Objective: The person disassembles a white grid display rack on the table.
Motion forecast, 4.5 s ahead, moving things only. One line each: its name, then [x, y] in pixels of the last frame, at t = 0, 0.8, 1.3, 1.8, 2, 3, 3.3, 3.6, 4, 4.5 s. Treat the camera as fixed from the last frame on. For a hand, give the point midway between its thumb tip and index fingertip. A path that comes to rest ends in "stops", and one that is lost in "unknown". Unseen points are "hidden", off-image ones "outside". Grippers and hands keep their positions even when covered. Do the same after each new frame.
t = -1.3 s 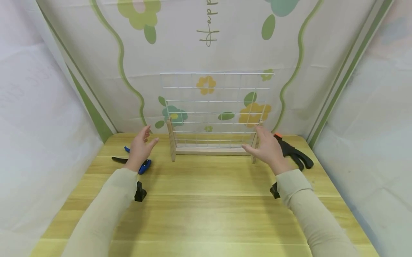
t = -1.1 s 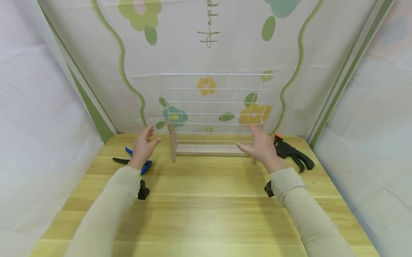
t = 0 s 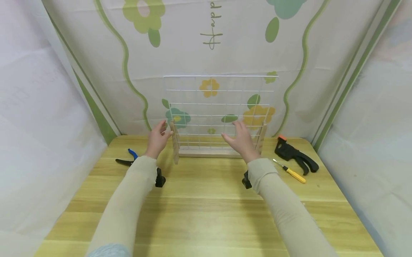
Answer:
white wire grid panel: [220, 116] [220, 116] [219, 115] [218, 116] [219, 115] [219, 119] [220, 120] [220, 120] [219, 123] [219, 126]
wooden slotted rack stand: [217, 153] [217, 153] [216, 153] [216, 153] [217, 153] [216, 156] [217, 157] [215, 158] [216, 161] [216, 164]
left hand: [167, 125] [170, 121] [172, 121] [172, 121] [172, 122] [171, 130] [172, 132] [171, 132] [172, 138] [172, 146]
right hand: [227, 128] [220, 121] [219, 121] [218, 122] [217, 124] [217, 125] [218, 124] [218, 125] [218, 129] [217, 133]

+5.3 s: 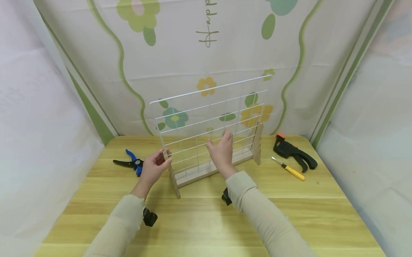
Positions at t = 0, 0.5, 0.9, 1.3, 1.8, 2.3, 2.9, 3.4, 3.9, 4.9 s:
left hand: [170, 155] [169, 159] [170, 161] stops

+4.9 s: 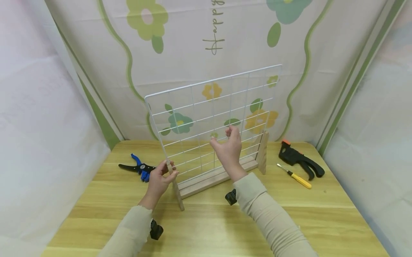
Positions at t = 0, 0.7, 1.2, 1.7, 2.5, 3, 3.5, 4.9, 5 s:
white wire grid panel: [218, 128] [217, 126] [217, 125] [217, 123] [217, 121] [217, 120] [217, 119] [216, 116] [216, 115]
right hand: [219, 133] [218, 131] [219, 130] [219, 128] [219, 127] [219, 125] stops

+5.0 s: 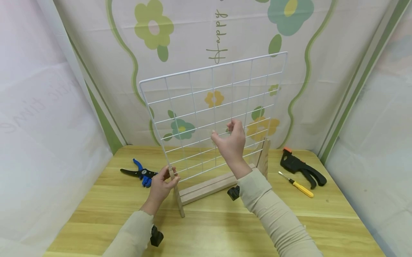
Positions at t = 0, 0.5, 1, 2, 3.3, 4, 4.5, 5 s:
white wire grid panel: [218, 121] [218, 120] [218, 120] [218, 117] [218, 114] [218, 112] stops
right hand: [221, 128] [221, 127] [221, 126] [221, 124] [221, 120] [221, 118] stops

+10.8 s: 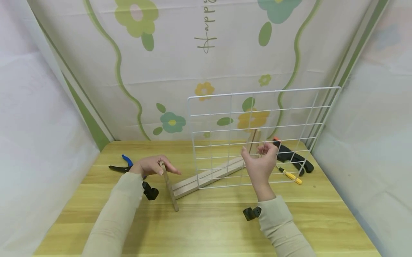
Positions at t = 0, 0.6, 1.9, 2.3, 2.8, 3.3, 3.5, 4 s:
white wire grid panel: [250, 143] [253, 145] [249, 157] [248, 159] [247, 160] stops
wooden slotted rack stand: [212, 176] [213, 176] [199, 178] [195, 178] [191, 179] [185, 182] [184, 182] [179, 182]
left hand: [168, 174] [165, 177] [144, 185] [139, 189] [133, 193] [127, 199] [125, 201] [123, 204]
right hand: [254, 148] [258, 151] [253, 162] stops

